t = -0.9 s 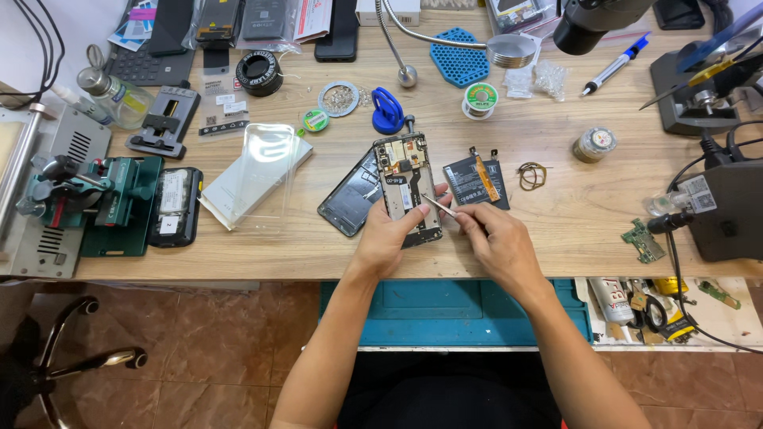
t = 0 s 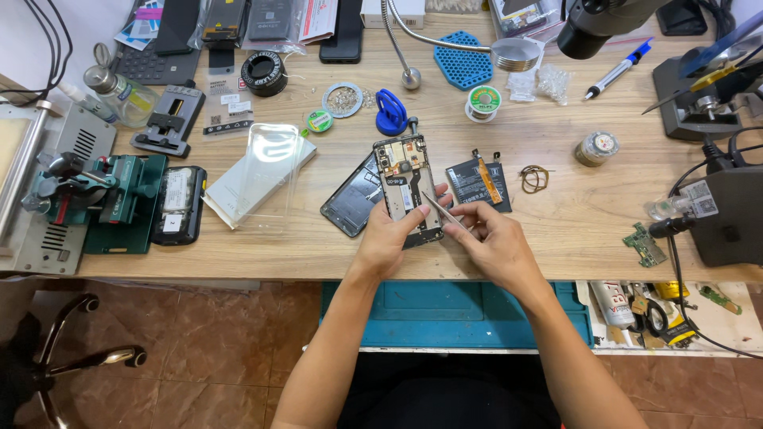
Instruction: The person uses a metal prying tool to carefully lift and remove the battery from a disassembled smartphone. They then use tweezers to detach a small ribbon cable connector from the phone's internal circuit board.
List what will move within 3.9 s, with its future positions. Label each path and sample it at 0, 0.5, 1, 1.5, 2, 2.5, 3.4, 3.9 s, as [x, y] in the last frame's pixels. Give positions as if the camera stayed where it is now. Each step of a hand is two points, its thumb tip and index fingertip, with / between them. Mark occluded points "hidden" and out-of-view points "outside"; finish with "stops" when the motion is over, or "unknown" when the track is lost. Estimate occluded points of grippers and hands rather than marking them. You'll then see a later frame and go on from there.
disassembled smartphone with exposed circuit board: [408, 191] [406, 192] [385, 180] [386, 180] [387, 180] [385, 179] [391, 183] [393, 194]
metal tweezers: [446, 212] [443, 210] [458, 203] [437, 215] [436, 216] [438, 214] [404, 232] [452, 182]
left hand: [436, 211]/[433, 193] [435, 212]/[432, 193] [414, 201]/[409, 176] [415, 208]/[409, 184] [416, 207]/[414, 181] [412, 206]/[414, 180] [358, 183]/[416, 174] [361, 187]/[415, 182]
right hand: [451, 234]/[455, 222] [453, 229]/[453, 221] [461, 217]/[456, 205] [451, 233]/[433, 218] [451, 233]/[428, 217] [450, 226]/[432, 209] [418, 244]/[407, 235] [458, 195]/[457, 183]

